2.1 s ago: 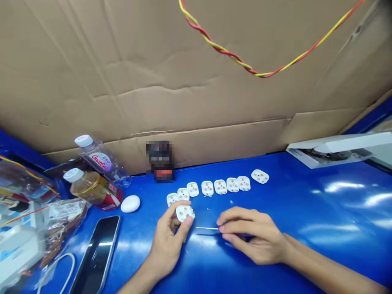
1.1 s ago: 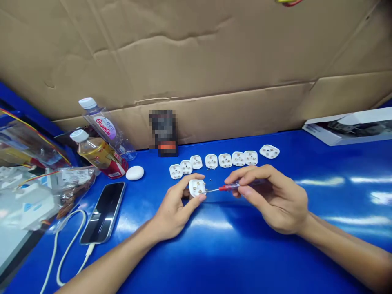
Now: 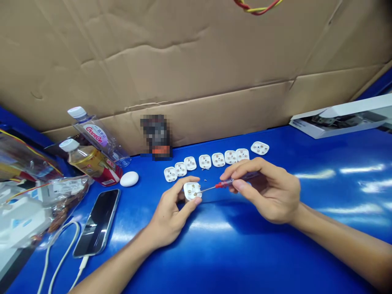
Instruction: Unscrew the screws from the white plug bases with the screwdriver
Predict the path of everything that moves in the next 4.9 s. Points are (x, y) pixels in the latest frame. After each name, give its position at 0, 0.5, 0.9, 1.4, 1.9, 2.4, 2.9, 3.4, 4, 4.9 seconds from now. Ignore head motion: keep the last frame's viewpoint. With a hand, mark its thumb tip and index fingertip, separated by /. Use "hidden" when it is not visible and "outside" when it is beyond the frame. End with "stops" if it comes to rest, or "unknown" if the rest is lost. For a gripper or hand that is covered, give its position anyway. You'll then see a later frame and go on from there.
screwdriver with red and clear handle: (230, 182) (230, 184) (223, 183) (223, 181) stops
right hand: (233, 182)/(233, 182) (223, 180)/(228, 184) (218, 184)/(217, 182) (218, 180)/(219, 185) (221, 180)/(223, 182) (219, 183)/(218, 179) (219, 176)/(221, 180) (222, 179)/(220, 176) (221, 179)/(221, 180) (224, 176)/(220, 179)

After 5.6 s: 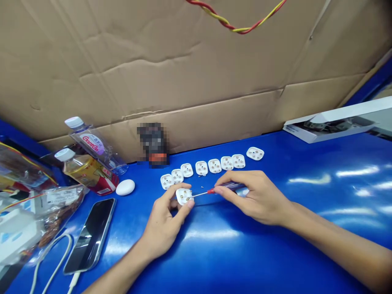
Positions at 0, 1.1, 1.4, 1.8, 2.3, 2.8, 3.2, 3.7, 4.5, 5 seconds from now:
screwdriver with red and clear handle: (218, 189) (219, 188) (219, 188) (219, 188) (218, 190) (225, 176) (221, 183) (220, 190) (225, 176) (222, 178)
white plug base: (184, 197) (186, 198) (186, 200) (187, 200) (188, 201) (184, 198) (185, 199) (187, 199) (180, 203) (178, 205)
left hand: (194, 199)/(191, 189) (196, 203)/(193, 191) (197, 204)/(194, 193) (197, 205)/(195, 193) (197, 205)/(195, 194) (194, 203)/(192, 190) (195, 203)/(192, 190) (196, 205)/(194, 190) (191, 207)/(191, 198) (193, 204)/(191, 202)
right hand: (215, 188)/(216, 194) (216, 191)/(216, 189) (216, 191)/(217, 191) (216, 192)/(217, 191) (219, 193)/(217, 193) (225, 182)/(222, 181) (224, 185)/(222, 185) (223, 192)/(220, 194) (226, 179)/(223, 179) (222, 181)/(218, 181)

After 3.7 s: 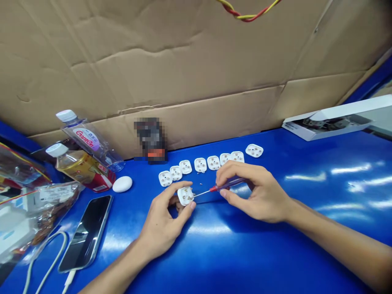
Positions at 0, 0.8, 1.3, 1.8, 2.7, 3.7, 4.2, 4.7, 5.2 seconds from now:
screwdriver with red and clear handle: (220, 187) (225, 173) (221, 175) (221, 173) (221, 176) (218, 190) (212, 197) stops
white plug base: (186, 196) (178, 200) (177, 202) (148, 175) (152, 181) stops
white plug base: (165, 178) (165, 178) (165, 178) (165, 178) (165, 178) (182, 201) stops
left hand: (194, 202)/(192, 186) (190, 204)/(190, 195) (191, 201)/(189, 199) (154, 168)/(152, 167) (159, 176)/(159, 170) (192, 215)/(188, 191) (192, 213)/(186, 205) (194, 212)/(185, 205) (194, 211)/(185, 205)
right hand: (222, 189)/(220, 191) (226, 175)/(223, 176) (221, 177)/(217, 177) (222, 176)/(216, 176) (221, 179)/(216, 177) (217, 189)/(213, 192) (213, 200)/(204, 202) stops

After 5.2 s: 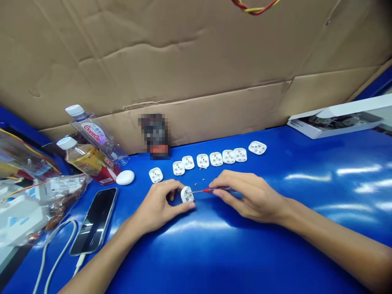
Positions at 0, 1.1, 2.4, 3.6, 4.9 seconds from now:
left hand: (196, 203)/(188, 198) (194, 198)/(182, 201) (190, 197)/(181, 207) (197, 211)/(183, 209) (197, 213)/(197, 186)
right hand: (216, 192)/(208, 194) (214, 188)/(208, 187) (210, 186)/(211, 191) (207, 188)/(211, 191) (222, 194)/(211, 200)

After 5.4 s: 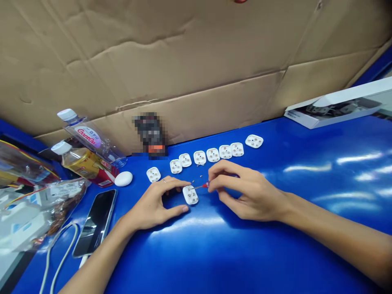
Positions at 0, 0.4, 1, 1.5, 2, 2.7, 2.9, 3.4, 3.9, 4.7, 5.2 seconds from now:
screwdriver with red and clear handle: (214, 185) (212, 191) (210, 194) (211, 195) (211, 196) (210, 194) (210, 194) (210, 196) (209, 193) (211, 193) (219, 205)
white plug base: (190, 194) (187, 196) (188, 198) (190, 200) stops
left hand: (189, 207)/(192, 185) (192, 208)/(193, 187) (196, 208)/(195, 188) (199, 210)/(198, 190) stops
right hand: (220, 188)/(210, 195) (219, 194)/(210, 203) (219, 196)/(208, 207) (206, 199)/(206, 191) (210, 200)/(207, 203) (209, 198)/(208, 196) (210, 200)/(205, 198) (210, 198)/(208, 197) (212, 197)/(206, 197) (210, 196)/(207, 194) (207, 196)/(208, 198)

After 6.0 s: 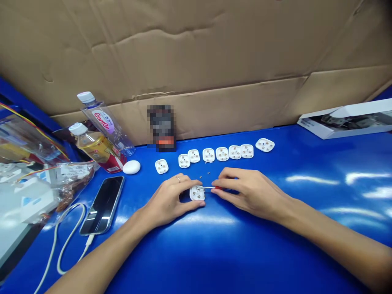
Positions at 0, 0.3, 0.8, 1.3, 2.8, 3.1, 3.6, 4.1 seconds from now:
screwdriver with red and clear handle: (222, 189) (229, 173) (227, 174) (229, 175) (226, 189) (229, 183) (229, 178) (226, 179)
left hand: (205, 205)/(204, 186) (204, 200)/(203, 182) (208, 206)/(210, 177) (203, 198)/(203, 174) (205, 203)/(207, 187) (204, 200)/(206, 184) stops
right hand: (216, 188)/(214, 191) (222, 175)/(218, 176) (220, 176)/(216, 176) (222, 176)/(218, 178) (218, 189)/(218, 190) (218, 182)/(220, 181) (220, 176)/(220, 178) (223, 181)/(220, 179)

